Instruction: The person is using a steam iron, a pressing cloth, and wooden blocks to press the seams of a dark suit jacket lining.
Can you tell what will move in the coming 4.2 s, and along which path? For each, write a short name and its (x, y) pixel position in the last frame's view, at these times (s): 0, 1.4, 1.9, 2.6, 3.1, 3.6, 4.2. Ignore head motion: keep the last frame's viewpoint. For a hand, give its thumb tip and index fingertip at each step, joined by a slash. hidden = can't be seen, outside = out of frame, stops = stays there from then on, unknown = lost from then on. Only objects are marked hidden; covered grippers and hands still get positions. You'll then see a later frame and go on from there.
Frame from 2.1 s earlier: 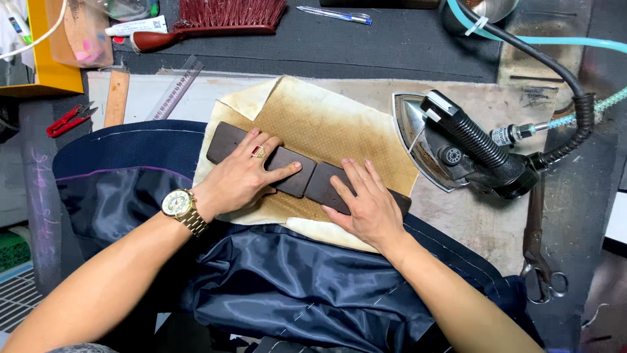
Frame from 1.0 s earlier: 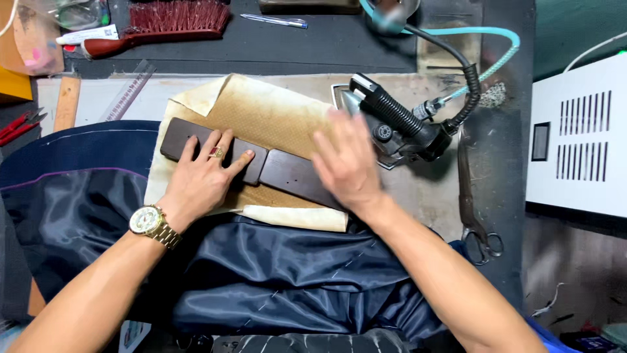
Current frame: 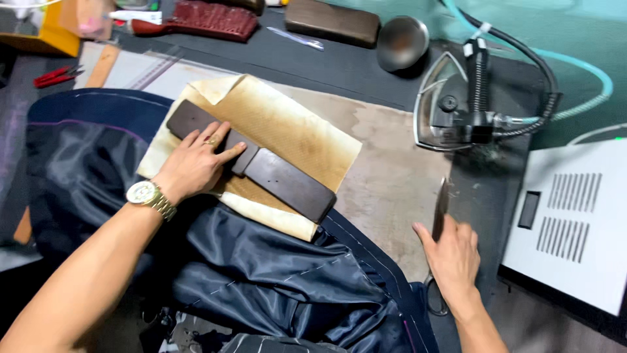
large tailor's shears: (439, 240) (213, 44) (245, 56) stops
dark wooden block: (211, 137) (221, 137) (220, 140) (214, 125) (264, 159) (282, 170) (278, 101)
dark wooden block: (290, 184) (290, 184) (295, 183) (361, 179) (399, 198) stops
scorched beige pressing cloth: (257, 149) (257, 149) (257, 149) (257, 149) (261, 150) (344, 103) (343, 108)
left hand: (223, 165)/(244, 146) (213, 155)/(231, 137) (217, 166)/(241, 147) (221, 147)/(240, 119) (265, 178)/(286, 160) (286, 187)/(306, 173) (147, 99)/(144, 88)
right hand: (419, 224)/(443, 217) (234, 60)/(237, 44) (271, 194)/(281, 173) (335, 185)/(351, 169) (324, 145)/(328, 139) (364, 163)/(368, 156) (362, 237)/(368, 232)

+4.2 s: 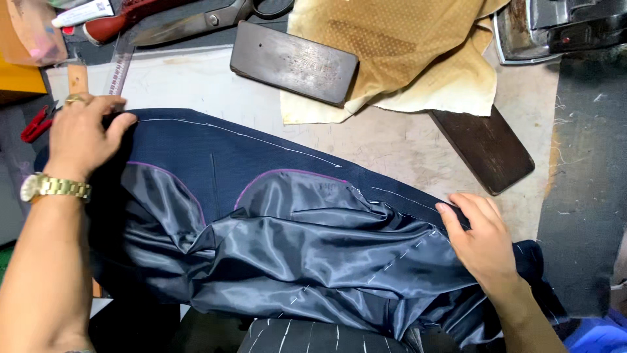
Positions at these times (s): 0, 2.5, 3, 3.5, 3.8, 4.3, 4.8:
steam iron with black handle: (560, 24) (560, 24) (559, 70) (557, 144) (335, 240) (318, 234) (326, 236)
navy suit jacket with satin lining: (274, 226) (243, 228) (242, 235) (247, 230) stops
left hand: (135, 116)/(126, 104) (365, 249)/(328, 239) (331, 245)/(321, 246) (332, 252)/(320, 244) (337, 256)/(324, 246) (333, 263)/(325, 254) (336, 259)/(328, 246)

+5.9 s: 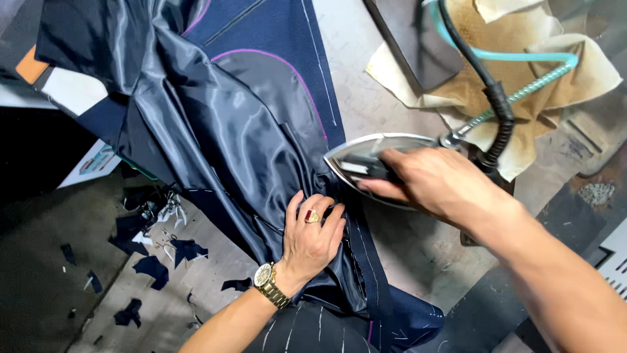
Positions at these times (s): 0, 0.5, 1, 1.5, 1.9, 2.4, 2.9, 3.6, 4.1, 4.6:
steam iron with black handle: (402, 172) (593, 191) (617, 161) stops
dark wooden block: (416, 37) (416, 37) (416, 37) (418, 37) (321, 42) (309, 53) stops
dark wooden block: (474, 233) (474, 233) (474, 233) (474, 233) (474, 233) (474, 233) (474, 233) (474, 233) (423, 216) (337, 29)
navy suit jacket with satin lining: (245, 145) (247, 151) (242, 146) (245, 118) (246, 107) (245, 131) (236, 138) stops
left hand: (341, 218)/(341, 207) (350, 228)/(347, 221) (335, 187)/(336, 181) (395, 34)/(443, 1) (299, 70)/(312, 20) (329, 183)/(332, 166) (332, 210)/(330, 204) (395, 67)/(401, 50) (392, 212)/(444, 176) (346, 75)/(345, 13)
right hand: (368, 188)/(398, 173) (599, 179)/(606, 201) unknown

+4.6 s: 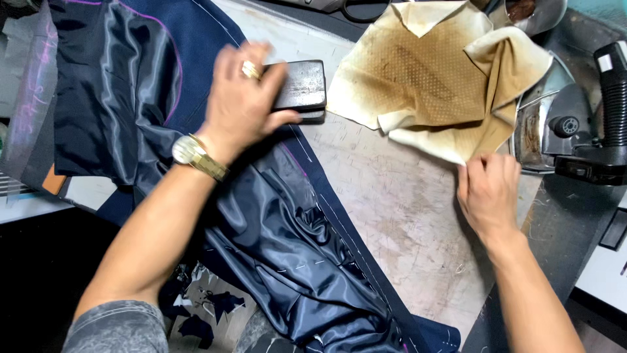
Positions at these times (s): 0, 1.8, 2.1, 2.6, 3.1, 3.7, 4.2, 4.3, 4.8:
steam iron with black handle: (578, 126) (578, 126) (578, 124) (401, 216) (329, 210) (335, 211) (338, 211) (343, 223) (330, 194)
dark wooden block: (278, 86) (265, 138) stops
scorched beige pressing cloth: (436, 78) (392, 217) (392, 213) (379, 228) (374, 226) (378, 204) (383, 201) stops
left hand: (301, 118)/(283, 71) (354, 248)/(350, 227) (406, 305)/(400, 308) outside (382, 337)/(384, 324) (401, 320)/(398, 325) (405, 323)/(401, 327) (405, 322)/(401, 325) (410, 327)/(406, 330)
right hand: (462, 165)/(474, 172) (524, 183)/(563, 167) (592, 116)/(607, 106) (388, 180)/(400, 187) (290, 184)/(323, 188) (296, 186)/(329, 193) (302, 184)/(331, 185) (309, 199)/(339, 194) (298, 165)/(328, 167)

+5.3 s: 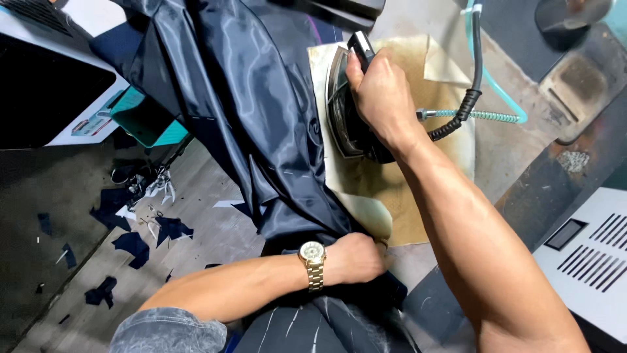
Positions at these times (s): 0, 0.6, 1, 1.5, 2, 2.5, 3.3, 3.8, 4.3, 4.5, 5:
steam iron with black handle: (362, 104) (362, 108) (361, 115) (363, 140) (360, 107) (357, 101) (357, 116) (361, 148) (375, 177) (377, 191) (403, 218)
dark wooden block: hidden hidden hidden hidden hidden hidden hidden hidden outside outside (377, 121)
left hand: (379, 261)/(373, 262) (377, 258)/(374, 258) (379, 258)/(373, 259) (375, 257)/(371, 260) (377, 258)/(373, 259) (377, 257)/(372, 259) (376, 254)/(371, 256) (372, 262)/(367, 267) (321, 15)/outside (331, 11)/outside (358, 142)/(372, 139)
right hand: (352, 48)/(371, 68) (353, 59)/(375, 72) (353, 71)/(371, 86) (355, 99)/(373, 114) (349, 59)/(373, 75) (347, 46)/(372, 60) (345, 67)/(365, 85) (352, 112)/(371, 125) (353, 161)/(378, 167) (354, 191)/(382, 183) (380, 235)/(407, 219)

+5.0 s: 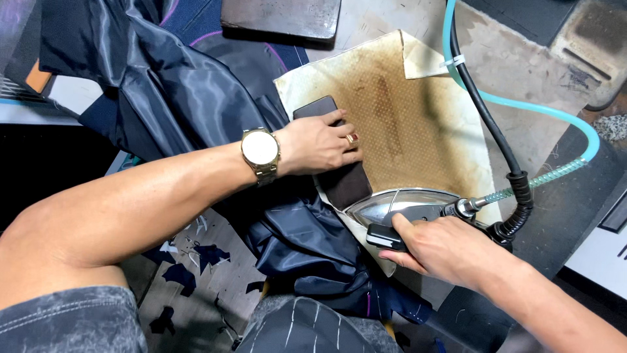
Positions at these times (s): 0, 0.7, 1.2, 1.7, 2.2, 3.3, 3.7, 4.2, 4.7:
steam iron with black handle: (416, 224) (503, 200) (498, 204) stops
dark wooden block: (280, 18) (280, 18) (280, 18) outside outside outside outside stops
dark wooden block: (332, 152) (338, 161) (337, 154) (339, 152) (347, 162) (345, 160) (349, 164) (352, 172) (358, 181)
scorched beige pressing cloth: (388, 142) (388, 142) (395, 150) (394, 150) (400, 158) (412, 163) stops
left hand: (344, 157)/(360, 150) (317, 155)/(355, 132) (309, 90)/(304, 84) (280, 19)/outside (319, 145)/(310, 143) (293, 33)/outside stops
right hand: (382, 257)/(409, 235) (470, 180)/(492, 168) (311, 157)/(325, 140) (311, 152)/(326, 135) (316, 166)/(330, 133) (312, 153)/(335, 134) (316, 152)/(337, 136) (321, 161)/(342, 144) (325, 172)/(345, 154)

